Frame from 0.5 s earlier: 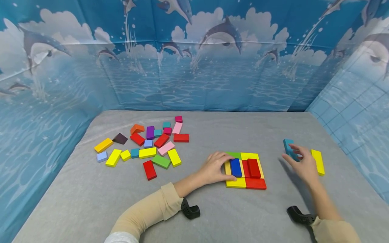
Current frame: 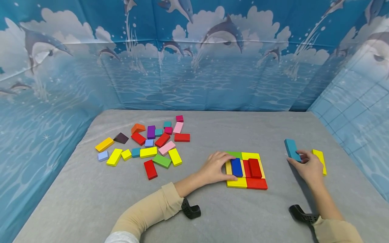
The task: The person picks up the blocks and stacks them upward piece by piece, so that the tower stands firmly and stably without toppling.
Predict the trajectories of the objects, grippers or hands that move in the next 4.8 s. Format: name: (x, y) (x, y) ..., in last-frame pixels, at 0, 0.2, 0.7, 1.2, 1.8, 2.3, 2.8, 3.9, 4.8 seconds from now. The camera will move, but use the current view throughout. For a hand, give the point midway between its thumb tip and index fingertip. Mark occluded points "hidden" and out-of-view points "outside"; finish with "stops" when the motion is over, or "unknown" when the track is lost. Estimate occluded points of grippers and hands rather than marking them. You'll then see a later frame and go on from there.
long teal block: (292, 151) (292, 151) (254, 158) (247, 161) (247, 162) (250, 158) stops
long yellow block: (320, 161) (320, 161) (320, 161) (320, 161) (320, 161) (320, 161) (319, 161) (293, 157) (249, 170)
right hand: (299, 155) (301, 156) (269, 160) (260, 162) (260, 162) (309, 152) (326, 168) (304, 160) (262, 172)

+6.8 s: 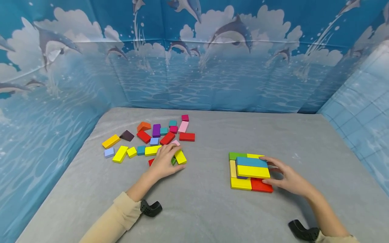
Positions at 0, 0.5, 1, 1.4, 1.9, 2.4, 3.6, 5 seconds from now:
yellow rectangular block: (181, 157) (188, 160) (235, 162) (254, 166) (258, 166) stops
green rectangular block: (173, 161) (173, 161) (173, 161) (173, 161) (173, 161) (173, 161) (169, 161) (250, 165)
left hand: (190, 157) (197, 160) (243, 162) (263, 167) (267, 168) (237, 159) (179, 161) (258, 165)

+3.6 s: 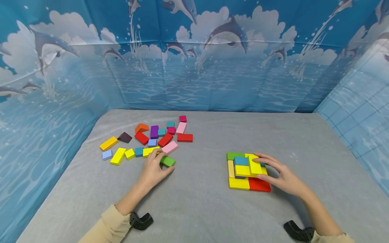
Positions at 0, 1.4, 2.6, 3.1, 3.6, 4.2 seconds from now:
green rectangular block: (167, 161) (247, 164) stops
red rectangular block: (185, 138) (185, 138) (185, 138) (184, 138) (197, 137) (244, 153)
left hand: (177, 162) (256, 165) (211, 139) (190, 139) (201, 139) (248, 153)

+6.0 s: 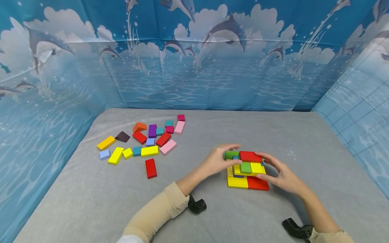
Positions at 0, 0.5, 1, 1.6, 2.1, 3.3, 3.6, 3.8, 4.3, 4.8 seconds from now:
red rectangular block: (151, 168) (150, 169) (150, 170) (160, 161) (213, 159) (252, 166) stops
left hand: (246, 154) (185, 161) (159, 171) (165, 161) (217, 160) (255, 166) (256, 163) (255, 163) (254, 164) (237, 156)

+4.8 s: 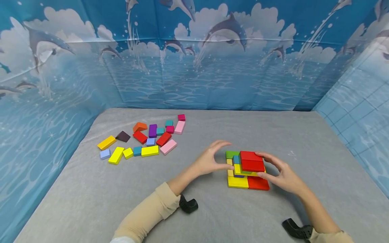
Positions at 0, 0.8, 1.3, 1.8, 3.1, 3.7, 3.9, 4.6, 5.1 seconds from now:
pink rectangular block: (168, 146) (168, 146) (176, 148) (225, 149) (253, 153) stops
pink rectangular block: (180, 127) (180, 127) (180, 127) (180, 127) (180, 127) (180, 127) (180, 127) (188, 131) (228, 143)
left hand: (238, 156) (175, 148) (181, 148) (228, 151) (251, 150) (191, 128) (188, 130) (192, 132) (230, 146)

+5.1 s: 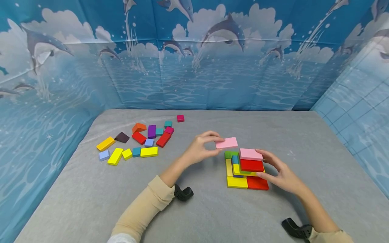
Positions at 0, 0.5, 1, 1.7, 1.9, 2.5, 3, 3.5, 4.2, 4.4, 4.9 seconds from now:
pink rectangular block: (227, 143) (248, 164) (253, 164) stops
yellow rectangular block: (149, 152) (149, 152) (149, 152) (149, 152) (149, 152) (149, 152) (149, 152) (149, 152) (183, 143) (207, 144) (246, 148)
left hand: (228, 146) (250, 167) (255, 166) (255, 161) (255, 160) (251, 159) (184, 144) (155, 152) (188, 145) (211, 145) (251, 149)

